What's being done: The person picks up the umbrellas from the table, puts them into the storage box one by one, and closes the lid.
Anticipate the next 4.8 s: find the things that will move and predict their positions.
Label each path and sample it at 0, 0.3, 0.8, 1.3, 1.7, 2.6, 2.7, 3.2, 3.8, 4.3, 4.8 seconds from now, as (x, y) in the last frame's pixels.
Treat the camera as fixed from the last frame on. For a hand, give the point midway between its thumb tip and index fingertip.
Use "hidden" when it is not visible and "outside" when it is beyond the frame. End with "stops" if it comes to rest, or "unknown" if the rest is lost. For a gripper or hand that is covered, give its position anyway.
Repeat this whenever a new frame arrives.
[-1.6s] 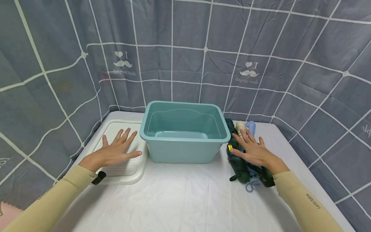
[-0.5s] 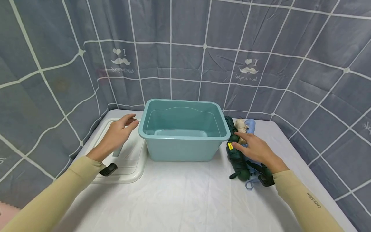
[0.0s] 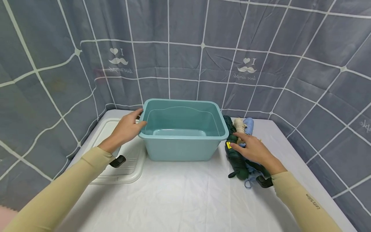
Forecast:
dark green folded umbrella with yellow tag: (237, 160) (237, 160) (237, 160) (236, 161) (235, 161) (234, 162) (234, 162) (234, 161) (237, 152) (239, 135) (233, 122)
right hand: (230, 139) (229, 142) (229, 146) (228, 148) (225, 152) (225, 153) (225, 153) (226, 152) (231, 143) (236, 127) (229, 111)

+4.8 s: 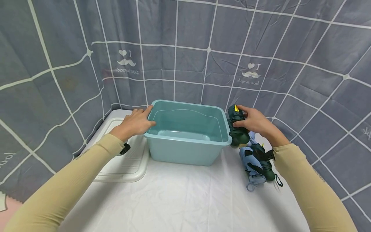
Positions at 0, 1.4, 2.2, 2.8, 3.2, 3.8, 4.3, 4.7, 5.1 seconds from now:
dark green folded umbrella with yellow tag: (238, 125) (200, 116) (186, 120) (177, 122) (174, 124) (168, 128) (163, 129) (158, 130) (159, 130)
right hand: (233, 114) (193, 109) (178, 114) (169, 117) (166, 121) (160, 129) (155, 130) stops

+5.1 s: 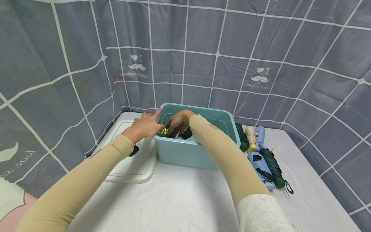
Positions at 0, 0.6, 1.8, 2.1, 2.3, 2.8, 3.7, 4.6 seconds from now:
right hand: (165, 131) (169, 127) (200, 125) (210, 124) (215, 124) (230, 125) (244, 133) (251, 146)

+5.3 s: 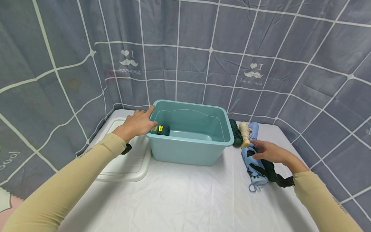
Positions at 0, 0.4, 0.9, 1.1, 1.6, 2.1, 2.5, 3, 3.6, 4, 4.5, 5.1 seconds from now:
light blue and black folded umbrella: (254, 166) (254, 166) (254, 166) (254, 166) (252, 166) (251, 166) (251, 166) (250, 166) (248, 162) (247, 156) (248, 142) (247, 130)
right hand: (249, 150) (249, 154) (248, 155) (248, 155) (248, 155) (247, 157) (246, 157) (245, 156) (243, 153) (242, 146) (244, 132) (244, 119)

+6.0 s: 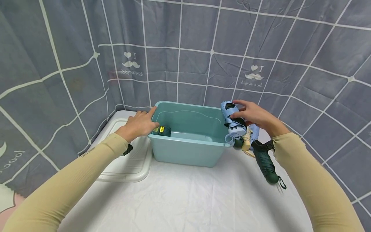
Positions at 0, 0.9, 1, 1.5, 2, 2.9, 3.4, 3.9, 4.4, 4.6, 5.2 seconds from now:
light blue and black folded umbrella: (233, 119) (212, 116) (210, 116) (202, 119) (195, 123) (187, 128) (182, 130) (179, 132) (178, 133) stops
right hand: (229, 108) (207, 106) (206, 106) (196, 109) (188, 114) (179, 121) (174, 126) (172, 129) (171, 130) stops

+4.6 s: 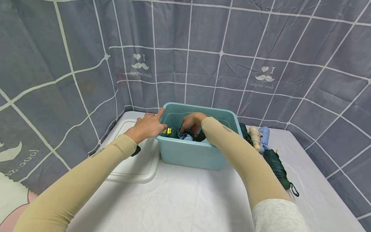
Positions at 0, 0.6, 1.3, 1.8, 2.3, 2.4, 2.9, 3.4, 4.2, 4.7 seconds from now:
right hand: (178, 132) (177, 131) (178, 132) (180, 129) (184, 126) (185, 126) (194, 125) (209, 122) (231, 120) (243, 124)

